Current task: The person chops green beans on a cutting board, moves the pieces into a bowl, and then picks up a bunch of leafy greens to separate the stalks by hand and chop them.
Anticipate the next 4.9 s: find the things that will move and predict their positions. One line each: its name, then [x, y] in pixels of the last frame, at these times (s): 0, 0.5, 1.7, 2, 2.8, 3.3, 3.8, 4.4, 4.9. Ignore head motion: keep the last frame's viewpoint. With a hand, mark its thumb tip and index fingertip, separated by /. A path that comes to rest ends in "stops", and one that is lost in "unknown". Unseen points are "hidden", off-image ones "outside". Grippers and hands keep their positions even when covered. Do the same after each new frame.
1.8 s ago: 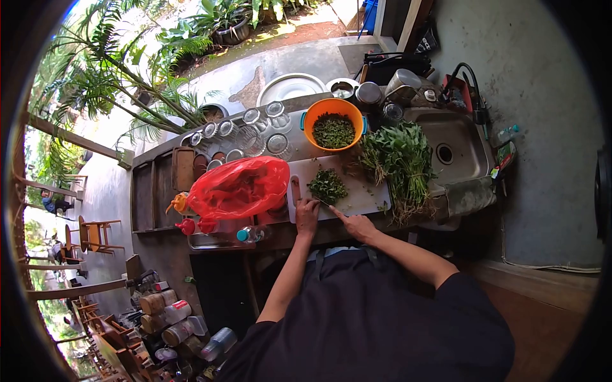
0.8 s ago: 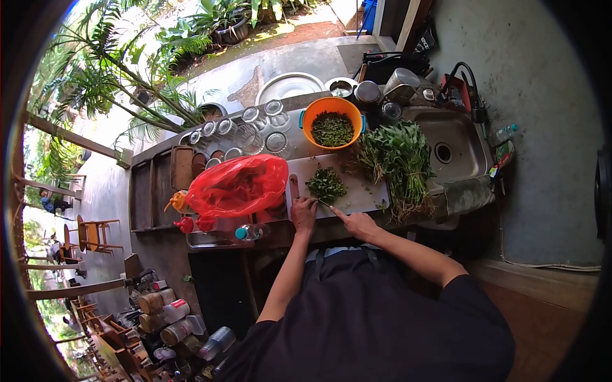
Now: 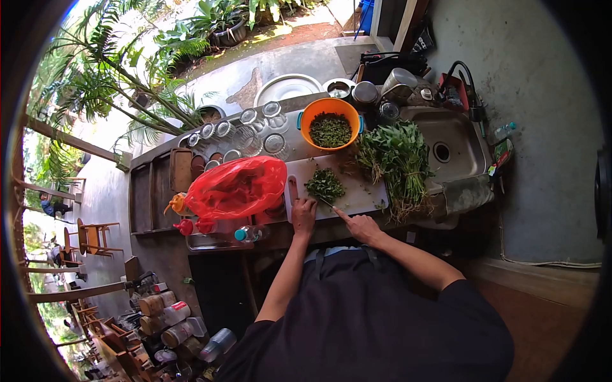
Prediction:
right hand: [350, 222]/[336, 203] [347, 226]/[333, 207] [346, 223]/[333, 205] [344, 220]/[329, 201] [347, 224]/[332, 206] [343, 220]/[328, 203] [351, 225]/[337, 206] [345, 224]/[330, 206] [360, 208]/[360, 201]

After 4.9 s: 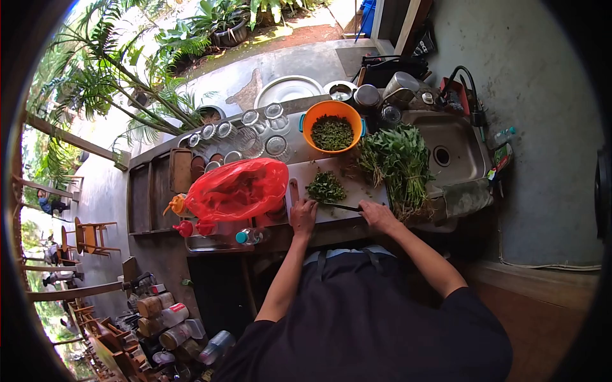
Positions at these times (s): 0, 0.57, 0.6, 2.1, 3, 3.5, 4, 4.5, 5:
kitchen knife with dark handle: [344, 207] [337, 195] [336, 195] [333, 193] [345, 193] [345, 178] [350, 183] stops
few long leafy green stalks: hidden hidden hidden hidden hidden hidden hidden [405, 180] [393, 184]
left hand: [317, 202]/[315, 201] [321, 206]/[314, 200] [321, 205]/[314, 199] [309, 196]/[294, 182] [308, 203]/[295, 189] [309, 204]/[301, 193] [307, 203]/[300, 194] [352, 197]/[345, 191] [395, 179]/[393, 181]
right hand: [361, 211]/[362, 204] [353, 190]/[347, 186] [352, 189]/[346, 185] [351, 191]/[348, 186] [350, 205]/[355, 201] [348, 191]/[356, 189] [392, 185]/[399, 184] [405, 176]/[402, 179] [395, 186]/[395, 187]

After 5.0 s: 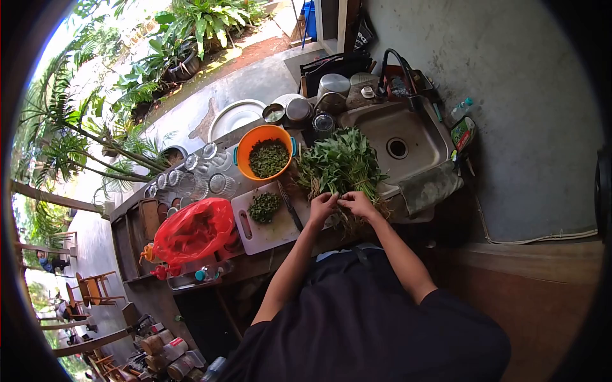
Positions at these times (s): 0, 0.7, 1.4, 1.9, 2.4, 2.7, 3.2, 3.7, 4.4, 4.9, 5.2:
few long leafy green stalks: [336, 196] [315, 206] [286, 201] [270, 210] [253, 218] [255, 217] [253, 217] [252, 208] [241, 212] [247, 213] [263, 215]
left hand: [336, 191]/[337, 192] [317, 223]/[322, 222] [295, 222]/[295, 216] [274, 214]/[276, 210] [253, 218]/[256, 210] [258, 221]/[261, 209] [255, 219]/[262, 209] [258, 211]/[262, 204] [243, 214]/[249, 206] [249, 217]/[252, 207] [261, 215]/[264, 206]
right hand: [338, 198]/[339, 198] [357, 188]/[356, 192] [292, 210]/[293, 209] [288, 216]/[289, 217] [305, 179]/[309, 178] [297, 173]/[303, 173] [302, 177]/[302, 173] [267, 222]/[266, 213] [302, 188]/[303, 184] [328, 182]/[328, 180] [335, 205]/[339, 202]

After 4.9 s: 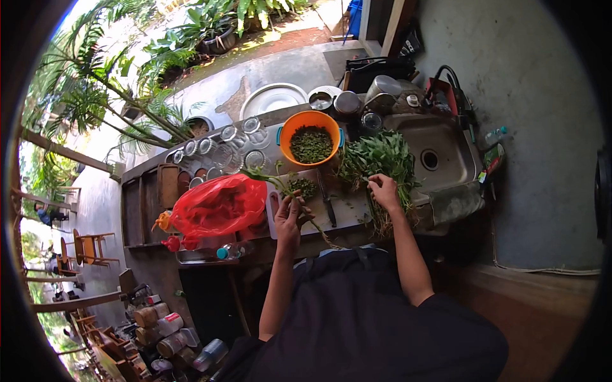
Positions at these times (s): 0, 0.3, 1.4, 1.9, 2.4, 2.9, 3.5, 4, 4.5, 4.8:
few long leafy green stalks: [292, 196] [306, 200] [328, 193] [320, 196] [310, 196] [289, 202] [279, 208] [272, 213] [288, 221] [281, 237]
left hand: [294, 199]/[297, 190] [305, 200]/[309, 192] [330, 197]/[335, 192] [323, 199]/[327, 194] [314, 198]/[317, 194] [285, 200]/[285, 193] [274, 203]/[275, 200] [265, 210]/[266, 206] [291, 235]/[287, 233] [306, 221]/[302, 214]
right hand: [372, 180]/[370, 177] [372, 203]/[375, 201] [384, 186]/[379, 182] [337, 190]/[335, 184] [329, 210]/[327, 199] [327, 204]/[327, 203] [315, 207]/[314, 205] [311, 208]/[309, 207] [321, 205]/[321, 204] [308, 212]/[308, 209]

